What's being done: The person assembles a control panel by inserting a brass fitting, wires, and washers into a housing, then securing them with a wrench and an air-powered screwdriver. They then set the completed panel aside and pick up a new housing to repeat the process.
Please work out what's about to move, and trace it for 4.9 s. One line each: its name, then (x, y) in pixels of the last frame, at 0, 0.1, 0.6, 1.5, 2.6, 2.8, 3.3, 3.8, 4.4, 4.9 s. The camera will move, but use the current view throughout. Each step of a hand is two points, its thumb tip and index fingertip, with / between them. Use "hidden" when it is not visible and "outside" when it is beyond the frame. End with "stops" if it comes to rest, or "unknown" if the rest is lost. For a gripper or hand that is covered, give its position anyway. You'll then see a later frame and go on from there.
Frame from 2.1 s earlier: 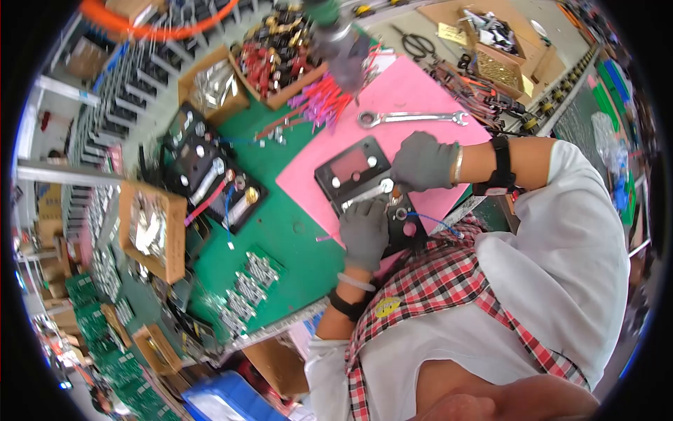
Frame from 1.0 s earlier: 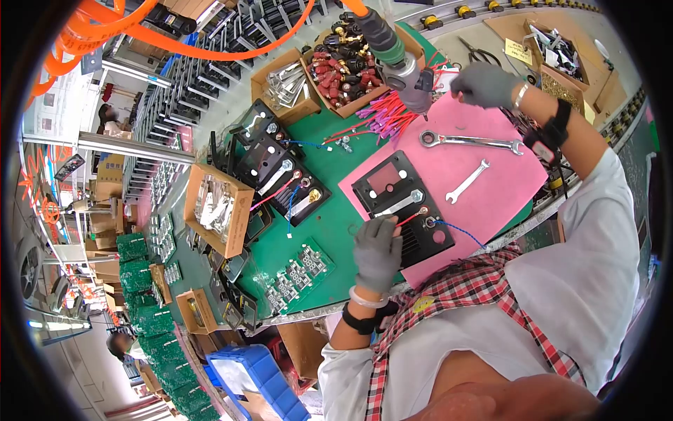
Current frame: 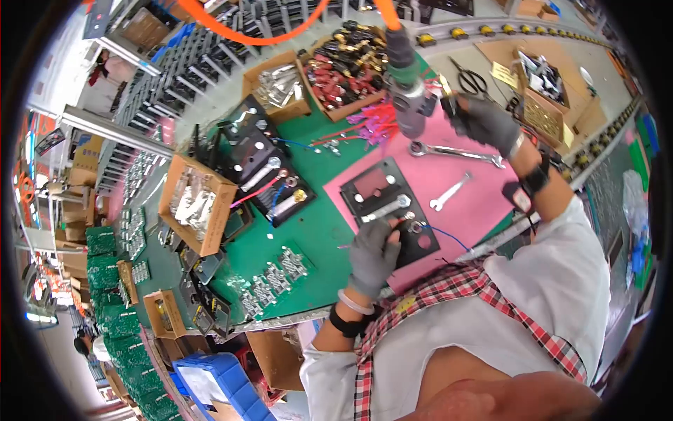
black socket fitting with brass stud: (451, 106) (472, 159) (439, 220) (423, 214) (410, 215) stops
left hand: (398, 234)/(396, 222) (422, 228)/(417, 207) (437, 232)/(430, 204) (411, 212)/(420, 210) (398, 217)/(411, 212) (396, 217)/(409, 214) (404, 217)/(416, 212) (399, 221)/(411, 222) (398, 220)/(408, 212) (401, 219)/(415, 219)
right hand: (457, 98)/(441, 101) (478, 157)/(461, 154) (447, 203)/(445, 197) (432, 200)/(430, 169) (412, 214)/(406, 198) (428, 189)/(424, 165) (425, 207)/(417, 168) (427, 194)/(420, 161) (431, 199)/(424, 172) (426, 217)/(421, 198)

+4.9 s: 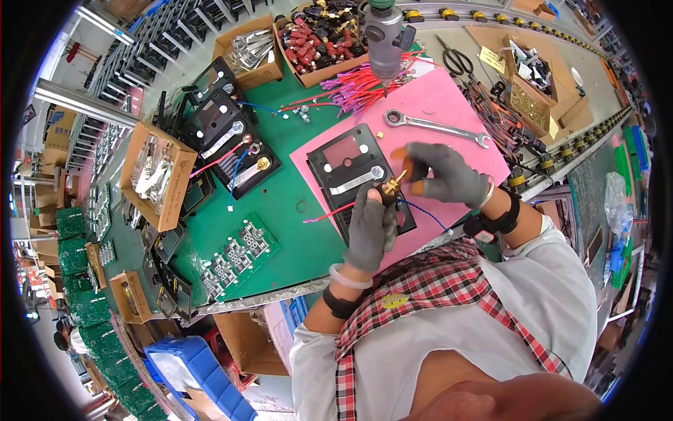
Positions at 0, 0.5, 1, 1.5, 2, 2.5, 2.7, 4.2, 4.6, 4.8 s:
black control panel housing with wires: (356, 186) (356, 186) (356, 186) (356, 186) (356, 186) (356, 186) (356, 186) (360, 191) (355, 197) (341, 203)
black socket fitting with brass stud: (388, 189) (391, 195) (390, 195) (388, 199) (393, 196) (388, 196) (379, 198) (383, 270) (372, 272) (355, 258)
left hand: (376, 191)/(391, 193) (376, 193)/(393, 192) (376, 195)/(391, 192) (374, 194)/(391, 192) (373, 190)/(391, 196) (375, 192)/(391, 197) (362, 193)/(382, 203) (382, 265)/(382, 270) (372, 276)/(368, 278) (345, 251)/(361, 262)
right hand: (404, 191)/(399, 169) (403, 200)/(397, 182) (406, 194)/(400, 176) (405, 205)/(395, 186) (405, 193)/(389, 152) (404, 197)/(394, 180) (419, 173)/(410, 158) (404, 208)/(390, 178) (391, 210)/(380, 189) (385, 217)/(367, 193)

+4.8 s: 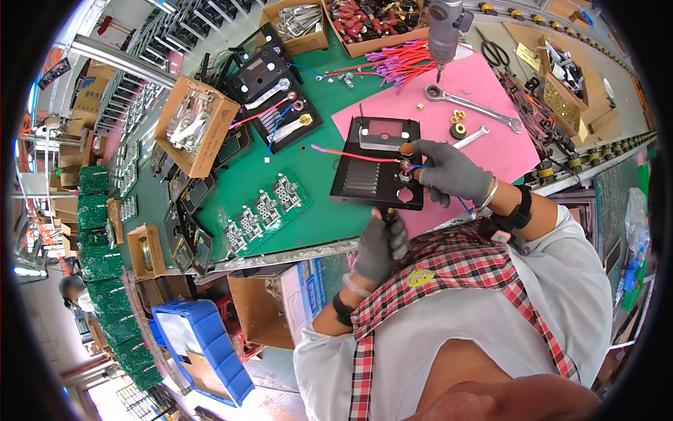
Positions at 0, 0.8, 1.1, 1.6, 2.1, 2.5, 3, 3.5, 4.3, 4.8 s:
black control panel housing with wires: (380, 161) (372, 171) (371, 171) (374, 170) (380, 156) (377, 145) stops
black socket fitting with brass stud: (388, 217) (385, 211) (386, 210) (386, 212) (391, 200) (395, 181) stops
black collar with brass washer: (457, 131) (457, 131) (457, 131) (457, 131) (457, 131) (458, 129) (397, 174) (395, 182) stops
left hand: (379, 208)/(394, 222) (378, 210)/(400, 210) (364, 217)/(396, 203) (388, 222)/(401, 202) (395, 210)/(402, 188) (398, 190)/(403, 171) (399, 191)/(403, 170) (399, 190)/(404, 173) stops
right hand: (423, 175)/(407, 153) (402, 198)/(391, 177) (401, 200)/(391, 178) (398, 202)/(393, 181) (448, 154)/(444, 137) (459, 140)/(459, 128) (413, 187)/(395, 170) (410, 178)/(392, 171) (405, 180)/(393, 174) (406, 181)/(396, 170)

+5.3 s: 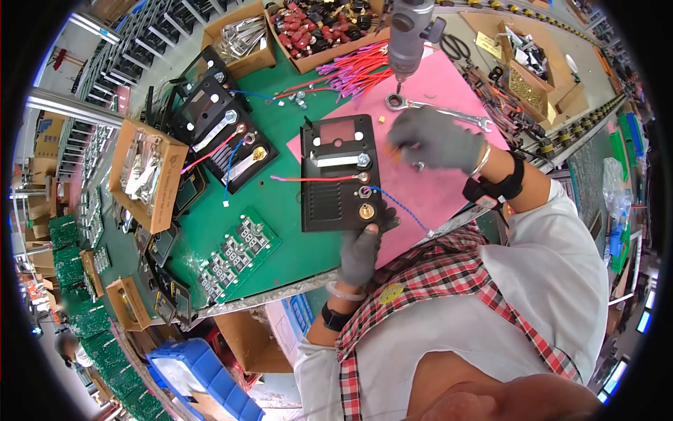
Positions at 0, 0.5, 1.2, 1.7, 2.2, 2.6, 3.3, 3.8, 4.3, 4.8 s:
large ratcheting combination wrench: (441, 111) (441, 111) (441, 111) (441, 111) (441, 111) (441, 111) (442, 108) (437, 180) (424, 163) (447, 212)
black socket fitting with brass stud: (367, 213) (366, 212) (361, 215) (361, 215) (363, 215) (367, 214) (397, 222) stops
brass hex nut: (428, 121) (431, 120) (366, 210) (364, 211) (366, 212) (367, 210) (377, 207) (389, 208) (394, 206) (398, 210)
left hand: (374, 224)/(375, 199) (374, 223)/(376, 199) (372, 221)/(374, 202) (373, 221)/(374, 203) (374, 222)/(376, 206) (373, 223)/(374, 202) (323, 195)/(329, 186) (331, 209)/(326, 190) (330, 197)/(335, 194) (330, 202)/(330, 192)
right hand: (405, 157)/(396, 147) (431, 130)/(427, 121) (375, 209)/(373, 191) (376, 202)/(369, 189) (384, 208)/(377, 194) (376, 210)/(367, 200) (445, 113)/(442, 104) (434, 189)/(428, 179) (425, 174)/(425, 165) (434, 210)/(431, 203)

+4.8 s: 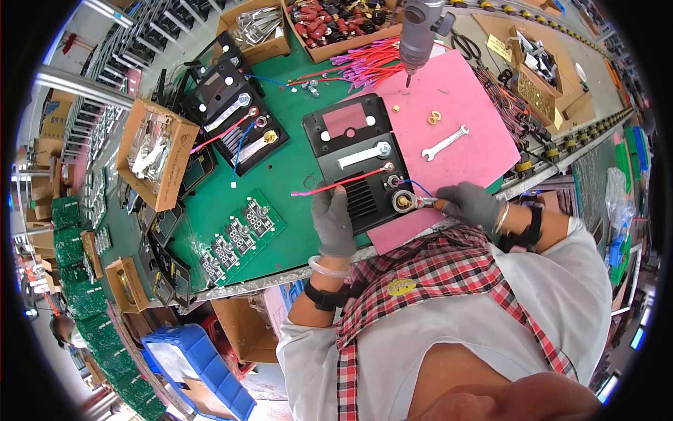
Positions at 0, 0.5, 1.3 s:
black control panel housing with wires: (359, 163) (357, 164) (383, 165)
large ratcheting combination wrench: (452, 205) (446, 177) (472, 95)
brass hex nut: (404, 201) (403, 200) (426, 193)
left hand: (338, 187)/(339, 178) (340, 188)/(340, 180) (364, 197)/(359, 190)
right hand: (440, 203)/(436, 195) (437, 183)/(442, 179) (475, 105)/(468, 85)

